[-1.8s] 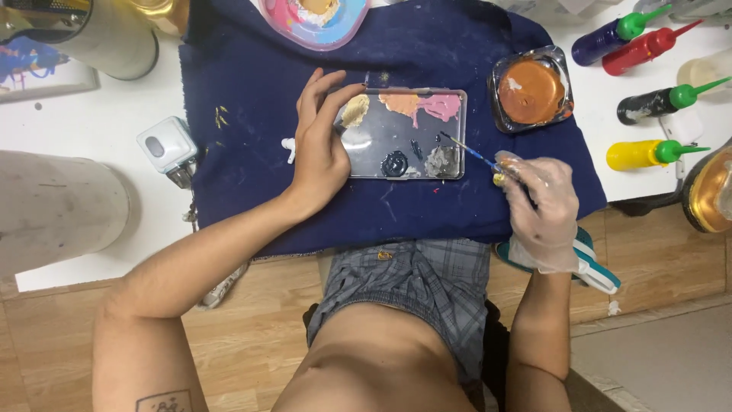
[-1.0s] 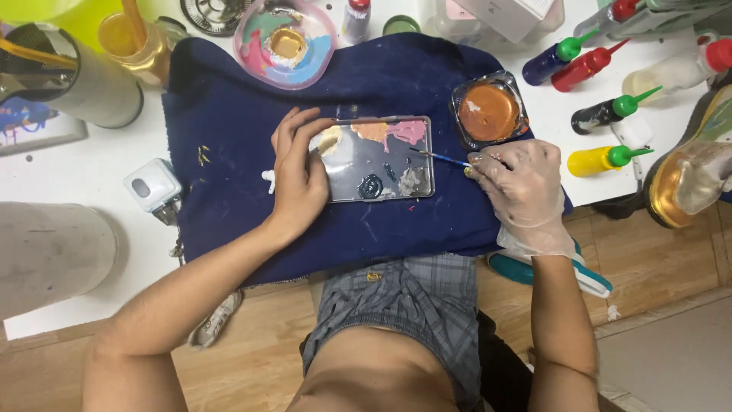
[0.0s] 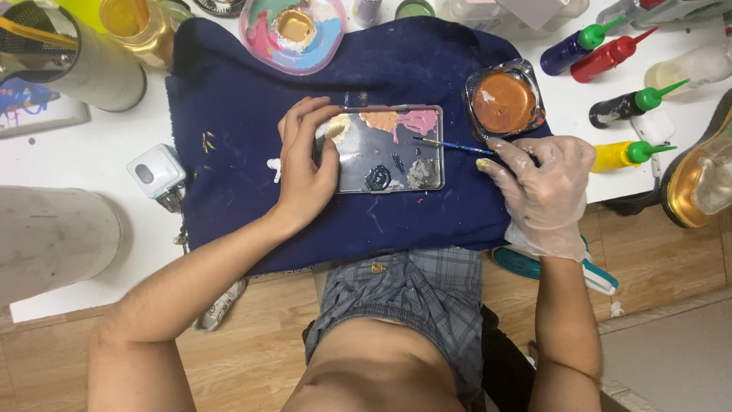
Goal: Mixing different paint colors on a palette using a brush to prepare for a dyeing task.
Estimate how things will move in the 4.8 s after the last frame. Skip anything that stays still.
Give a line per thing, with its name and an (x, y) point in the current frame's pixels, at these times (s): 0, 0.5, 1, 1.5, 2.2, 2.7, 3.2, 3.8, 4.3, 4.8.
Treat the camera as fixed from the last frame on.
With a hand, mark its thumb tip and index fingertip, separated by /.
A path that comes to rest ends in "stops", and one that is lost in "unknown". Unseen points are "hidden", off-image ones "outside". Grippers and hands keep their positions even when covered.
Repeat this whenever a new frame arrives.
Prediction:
left hand: (326, 143)/(340, 111) (327, 141)/(335, 109) (315, 137)/(321, 109) (355, 241)/(381, 221) (338, 212)/(364, 175) (336, 196)/(356, 160) (327, 188)/(345, 158) (336, 199)/(355, 167) (337, 184)/(354, 160) (342, 173)/(367, 170)
right hand: (484, 152)/(497, 133) (579, 203)/(605, 186) (615, 302)/(631, 252) (536, 275)/(519, 222) (391, 299)/(411, 314) (450, 296)/(460, 293) (622, 269)/(590, 292) (624, 269)/(615, 250) (638, 260)/(682, 257) (708, 123)/(723, 94)

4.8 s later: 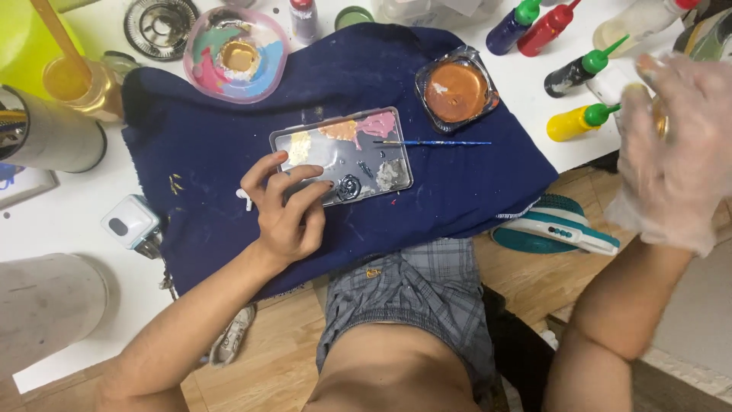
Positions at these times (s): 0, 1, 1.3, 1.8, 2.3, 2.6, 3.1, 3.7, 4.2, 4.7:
red paint bottle: (541, 34) (590, 7) (531, 130) (364, 229) (353, 247) (354, 256) (352, 271) (344, 277) (342, 282) (350, 253)
red nozzle cap: (564, 14) hidden hidden hidden hidden hidden (384, 275) hidden hidden hidden
left hand: (305, 193)/(328, 186) (307, 193)/(326, 189) (339, 223)/(349, 215) (361, 250)/(356, 209) (374, 264)/(362, 244) (378, 278)/(369, 264) (347, 293)/(340, 284) (337, 304)/(327, 296) (326, 307)/(328, 305) (357, 294)/(350, 281)
right hand: (643, 82)/(651, 52) (557, 24)/(618, 25) (521, 149)/(534, 102) (354, 252)/(376, 204) (350, 263)/(366, 225) (363, 260)/(368, 240) (375, 256)/(356, 255) (358, 295)/(358, 294) (349, 304)/(359, 313) (409, 264)/(391, 243)

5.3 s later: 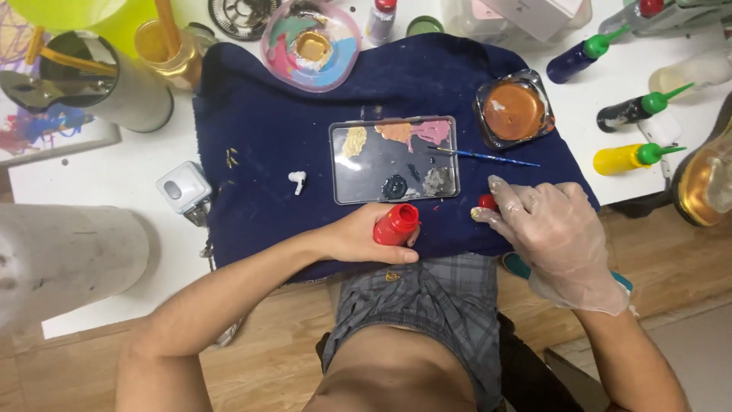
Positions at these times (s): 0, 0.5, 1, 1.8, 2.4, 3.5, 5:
red paint bottle: (395, 225) (399, 236) (456, 203) (457, 175) (451, 171) (446, 167) (439, 165)
left hand: (416, 262)/(407, 246) (413, 275)/(414, 252) (413, 270)/(418, 250) (379, 287)/(382, 304) stops
right hand: (474, 210)/(497, 179) (390, 252)/(425, 208) (429, 205)/(454, 180) (446, 145)/(459, 136) (443, 137)/(456, 127) (434, 141)/(446, 129) (427, 145)/(439, 131)

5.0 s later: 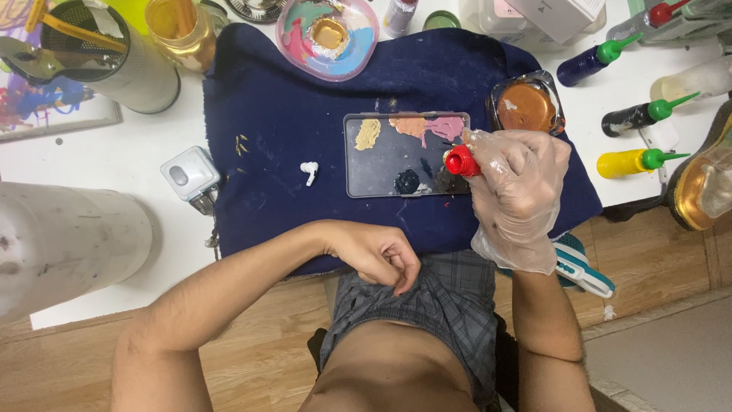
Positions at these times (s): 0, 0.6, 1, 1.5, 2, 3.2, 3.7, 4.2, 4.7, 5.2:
right hand: (453, 141)/(468, 127) (447, 142)/(461, 127) (442, 145)/(456, 130) (440, 147)/(454, 131) (439, 148)/(453, 132) (441, 138)/(454, 128) (439, 150)/(456, 138) (438, 148)/(456, 134) (438, 152)/(458, 137) (443, 158)/(478, 139)

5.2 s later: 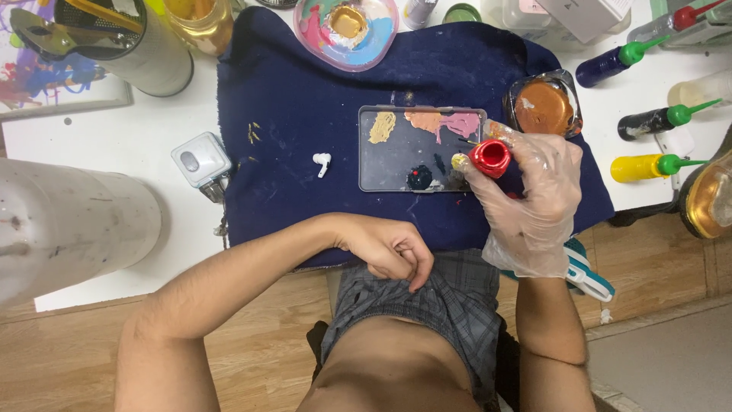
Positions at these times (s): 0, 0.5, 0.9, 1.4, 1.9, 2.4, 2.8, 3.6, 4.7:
red paint bottle: (493, 161) (497, 187) (445, 229) (447, 230) (449, 239) (440, 232) (437, 236) (442, 248) (633, 164)
red nozzle cap: hidden hidden (523, 201) (523, 201) (528, 222) (484, 245) (479, 245) (490, 258) (659, 165)
left hand: (404, 275)/(415, 293) (429, 250)/(454, 244) (430, 242)/(450, 221) (432, 250)/(456, 223) (438, 252)/(459, 232) (432, 231)/(455, 227) (429, 239)/(451, 232) (432, 260)/(456, 247) (436, 265)/(458, 264)
right hand: (463, 154)/(501, 135) (470, 192)/(504, 163) (425, 254)/(461, 210) (566, 217)/(583, 212) (526, 225)/(538, 221) (493, 253)/(511, 243) (485, 245)/(501, 235) (468, 240)/(488, 245) (629, 151)/(658, 147)

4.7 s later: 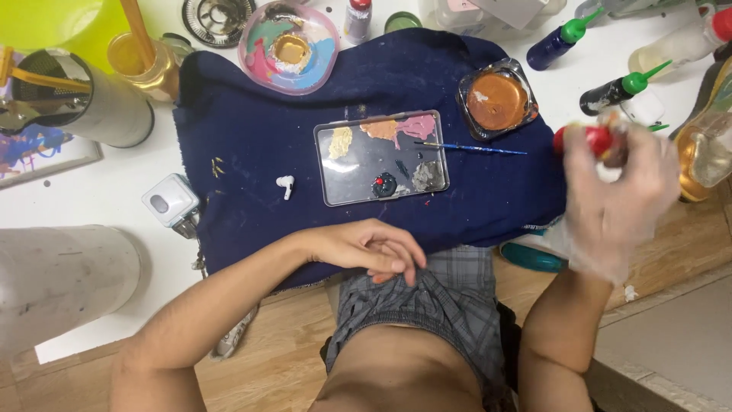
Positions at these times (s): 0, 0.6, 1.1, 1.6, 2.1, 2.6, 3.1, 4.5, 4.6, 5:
thin blue paintbrush: (471, 148) (471, 148) (471, 148) (471, 148) (471, 148) (471, 148) (471, 148) (501, 192) (486, 181) (460, 165)
red paint bottle: (581, 141) (573, 99) (575, 94) (572, 87) (560, 97) (569, 85) (558, 96) stops
red nozzle cap: (605, 138) (598, 77) (590, 76) (591, 61) (565, 78) (585, 63) (584, 83) stops
left hand: (401, 269)/(426, 265) (388, 269)/(406, 279) (390, 267)/(406, 277) (393, 270)/(411, 274) (399, 276)/(414, 274) (396, 273)/(417, 269) (391, 272)/(416, 270) (383, 280)/(409, 287) (382, 280)/(402, 292) (316, 135)/(322, 143)
right hand: (575, 128)/(602, 121) (574, 93)/(593, 95) (578, 105)/(580, 111) (566, 70)/(581, 95) (546, 97)/(573, 113) (551, 89)/(573, 89) (569, 98)/(579, 99) (510, 215)/(495, 226) (512, 180)/(487, 202) (472, 151)/(464, 158)

